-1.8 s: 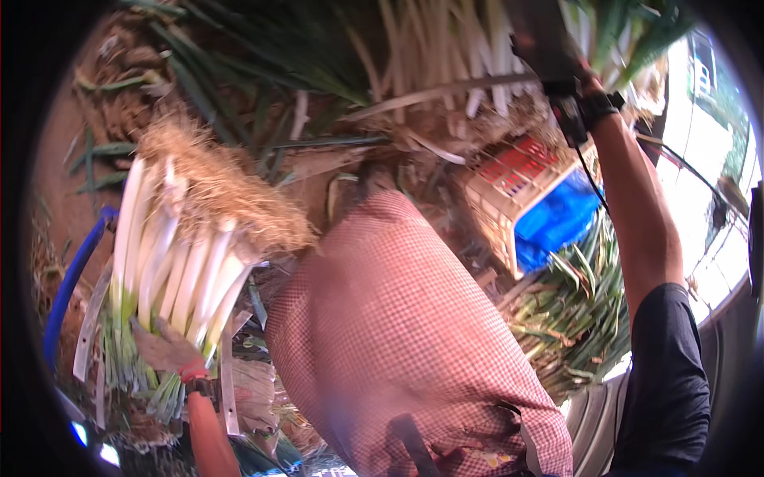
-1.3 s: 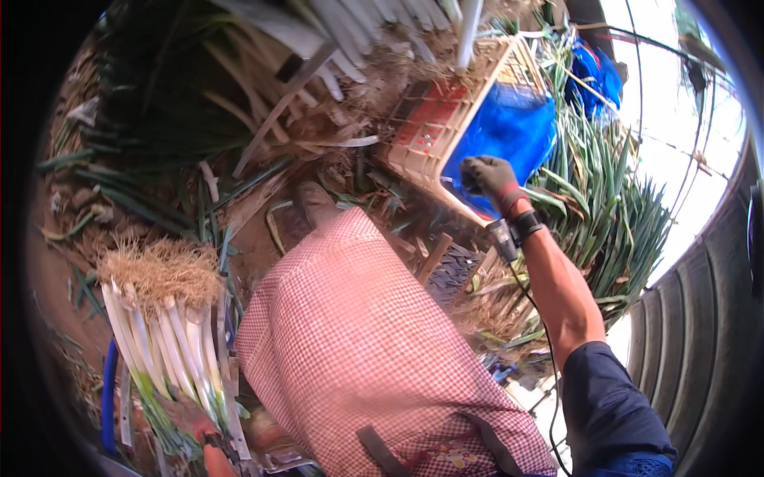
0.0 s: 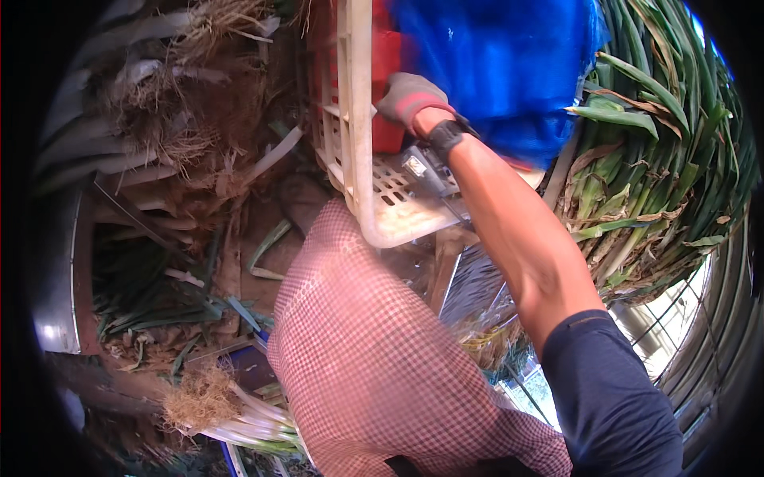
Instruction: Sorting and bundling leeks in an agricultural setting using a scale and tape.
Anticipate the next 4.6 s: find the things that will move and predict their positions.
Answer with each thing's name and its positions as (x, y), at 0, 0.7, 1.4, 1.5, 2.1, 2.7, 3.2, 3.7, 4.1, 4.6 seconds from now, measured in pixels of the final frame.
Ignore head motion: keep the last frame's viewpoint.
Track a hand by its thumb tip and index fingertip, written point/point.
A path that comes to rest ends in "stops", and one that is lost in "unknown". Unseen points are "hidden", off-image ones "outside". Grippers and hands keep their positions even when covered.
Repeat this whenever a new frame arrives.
red plastic bag: (387, 78) outside (233, 451) (248, 426) (260, 448) (241, 424) (238, 431) (277, 474) (266, 447) (203, 400)
left hand: (304, 456)/(295, 452) (297, 461)/(304, 457) (179, 460)/(186, 382) (200, 422)/(220, 371) (259, 428)/(258, 417) (255, 430)/(249, 422) (235, 430)/(251, 419) (284, 451)/(277, 437) (268, 472)/(266, 460) (179, 407)/(175, 399)
right hand: (382, 102)/(398, 96) (362, 66)/(348, 36) (423, 400)/(407, 397) (397, 401)/(385, 394) (302, 437)/(284, 406) (274, 356)/(279, 335) (291, 422)/(287, 414) (319, 469)/(301, 465) (293, 379)/(279, 370) (218, 372)/(213, 358)

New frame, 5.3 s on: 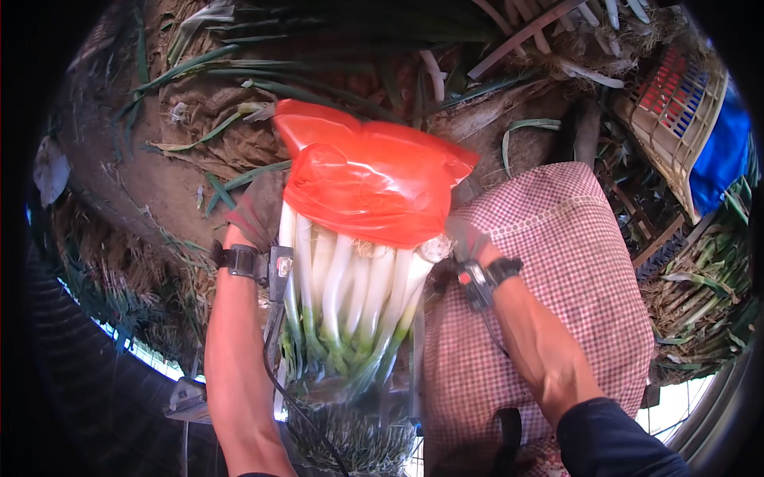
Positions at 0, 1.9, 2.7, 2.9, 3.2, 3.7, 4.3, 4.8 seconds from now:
red plastic bag: (370, 173) (365, 207) stops
blue mesh drawstring bag: hidden hidden (720, 142) hidden (722, 141) (706, 129) (752, 188) (749, 255)
left hand: (295, 191)/(298, 179) (267, 286)/(272, 302) (583, 255)/(575, 258) (693, 208)/(678, 202) (719, 190)/(706, 179) (698, 179)/(674, 150) (720, 273)/(716, 258) (574, 315)/(567, 307)
right hand: (426, 233)/(414, 224) (493, 272)/(487, 252) (731, 165)/(731, 174) (739, 164)/(739, 166) (733, 221)/(724, 216) (717, 168)/(711, 161) (744, 239)/(747, 223) unknown

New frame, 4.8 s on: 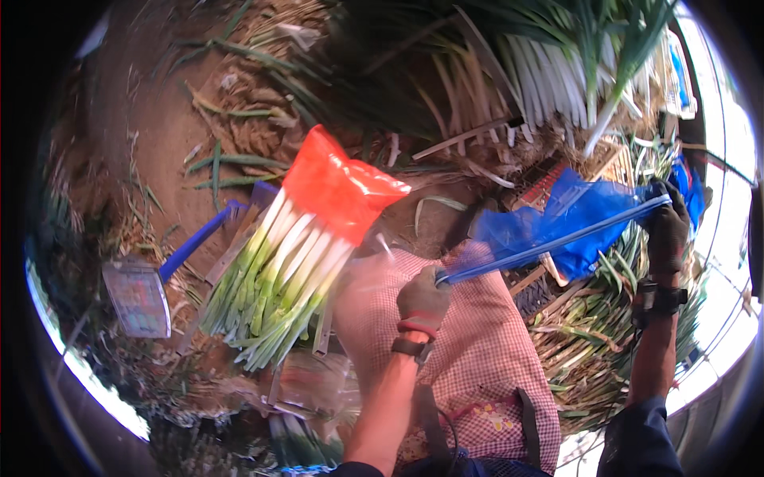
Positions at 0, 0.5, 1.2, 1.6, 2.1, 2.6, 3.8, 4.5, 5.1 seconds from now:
bundle of trimmed leeks: (292, 256) (292, 256) (292, 256) (292, 256) (292, 256) (292, 256) (315, 251) (305, 267) (348, 284)
red plastic bag: (340, 187) (340, 187) (340, 187) (340, 187) (340, 187) (340, 187) (348, 132) (320, 154) (373, 178)
blue mesh drawstring bag: (549, 227) (454, 208) (330, 153) (336, 209) (265, 244) (276, 246) (323, 199) (313, 205) (358, 210)
left hand: (441, 275)/(438, 274) (403, 266)/(408, 259) (413, 233)/(405, 230) (368, 268)/(364, 270) (301, 297)/(301, 290) (299, 282)/(306, 286) (356, 323)/(364, 320) (370, 354)/(377, 351) (368, 368)/(374, 362)
right hand: (659, 191)/(655, 178) (492, 127)/(488, 130) (311, 185)/(320, 177) (266, 181)/(271, 182) (284, 281)/(283, 270) (281, 292)/(270, 278) (288, 263)/(281, 262) (256, 282)/(259, 283) (336, 270)/(342, 280)

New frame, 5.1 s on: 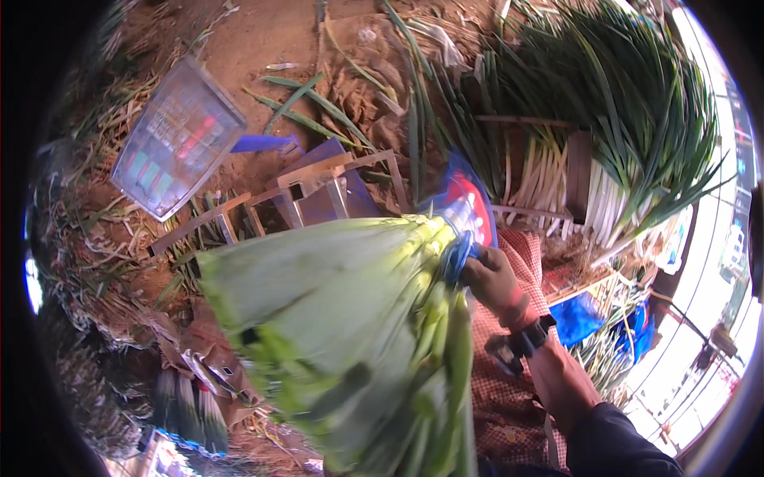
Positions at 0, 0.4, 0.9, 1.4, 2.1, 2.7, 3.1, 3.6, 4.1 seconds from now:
bundle of trimmed leeks: (400, 280) (451, 298) (474, 312) (470, 314) (464, 311) (455, 308) (469, 308) (566, 325) (532, 309)
red plastic bag: (468, 203) (462, 221) (474, 225) (479, 224) (478, 226) (474, 224) (492, 222) (588, 261) (569, 259)
blue mesh drawstring bag: (463, 221) (465, 236) (477, 245) (478, 243) (478, 247) (470, 247) (471, 265) (556, 286) (550, 283)
left hand: (361, 372)/(363, 368) (424, 387)/(422, 382) (408, 413)/(400, 399) (472, 272)/(467, 255) (470, 268)/(466, 265) (457, 266)/(452, 266) (421, 303)/(418, 300) (492, 398)/(485, 386) (401, 378)/(399, 366)
right hand: (457, 259)/(454, 271) (474, 281)/(473, 286) (491, 303)/(487, 299) (500, 289)/(495, 287) (508, 294)/(507, 291) (481, 299)/(479, 300) (495, 336)/(492, 332) (580, 429)/(579, 434) (608, 340)/(601, 335)

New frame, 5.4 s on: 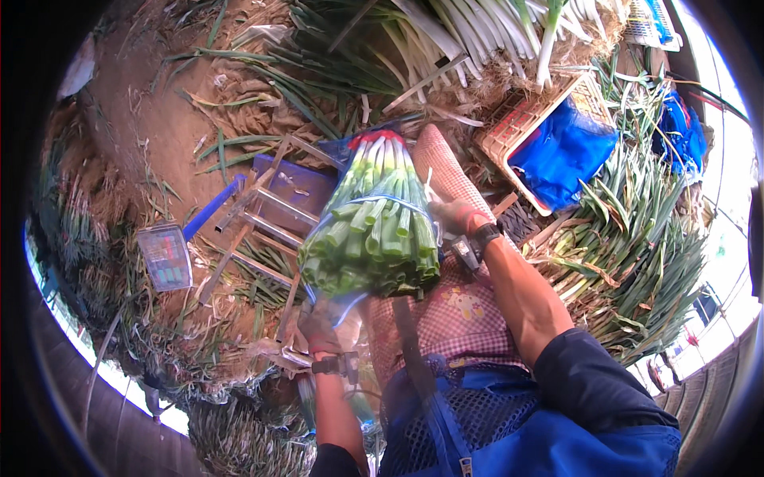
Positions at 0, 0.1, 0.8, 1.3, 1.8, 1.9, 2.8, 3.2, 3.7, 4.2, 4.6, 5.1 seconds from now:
bundle of trimmed leeks: (374, 215) (383, 213) (364, 232) (300, 382) (329, 330) (315, 350) outside (323, 398) (340, 238) (358, 203) (374, 174) (369, 185)
red plastic bag: (376, 140) (387, 135) (347, 168) (246, 346) hidden hidden hidden hidden (383, 157) (416, 132) (411, 129) (410, 126)
blue mesh drawstring bag: (376, 185) (386, 182) (361, 211) (308, 384) (334, 328) (319, 350) outside (329, 403) (339, 250) (351, 216) (366, 182) (362, 196)
left hand: (319, 300)/(320, 288) (331, 296)/(324, 282) (324, 267)/(315, 260) (510, 384)/(518, 364) (376, 449)/(416, 450) (356, 455)/(401, 456) unknown
right hand: (430, 206)/(445, 214) (437, 216)/(447, 218) (523, 337)/(526, 374) unknown

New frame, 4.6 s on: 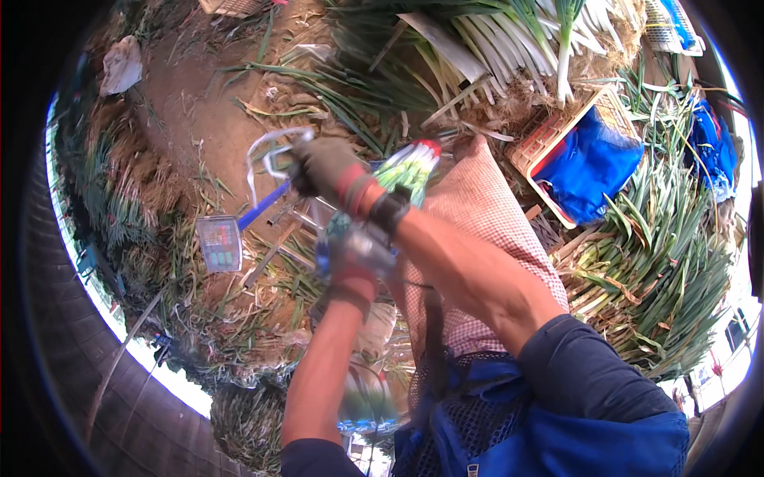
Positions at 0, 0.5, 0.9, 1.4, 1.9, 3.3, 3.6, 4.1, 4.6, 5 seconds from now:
bundle of trimmed leeks: (394, 185) (394, 194) (391, 188) (387, 192) (385, 198) (374, 204) (399, 191) (436, 186) (369, 346) (345, 400)
red plastic bag: (424, 149) (428, 145) (428, 139) (423, 143) (421, 150) hidden hidden (433, 139) (444, 181) (313, 322)
blue mesh drawstring bag: (388, 191) (388, 202) (385, 197) (381, 201) (380, 206) (377, 211) (404, 194) (439, 194) (359, 370) (347, 414)
left hand: (373, 231)/(368, 227) (388, 223)/(393, 239) (368, 217)/(381, 222) (397, 237)/(398, 238) (395, 238)/(387, 245) (454, 269)/(463, 258) (429, 240)/(410, 202) (460, 228)/(451, 220) outside/(253, 476) (339, 474)/(340, 472)
right hand: (292, 141)/(296, 168) (438, 237)/(442, 237) (446, 230)/(454, 261) (400, 238)/(407, 230) (403, 246)/(407, 235) (442, 269)/(430, 246) (458, 257)/(441, 238) (509, 205)/(504, 203) (466, 143)/(458, 145) (332, 237)/(323, 234)

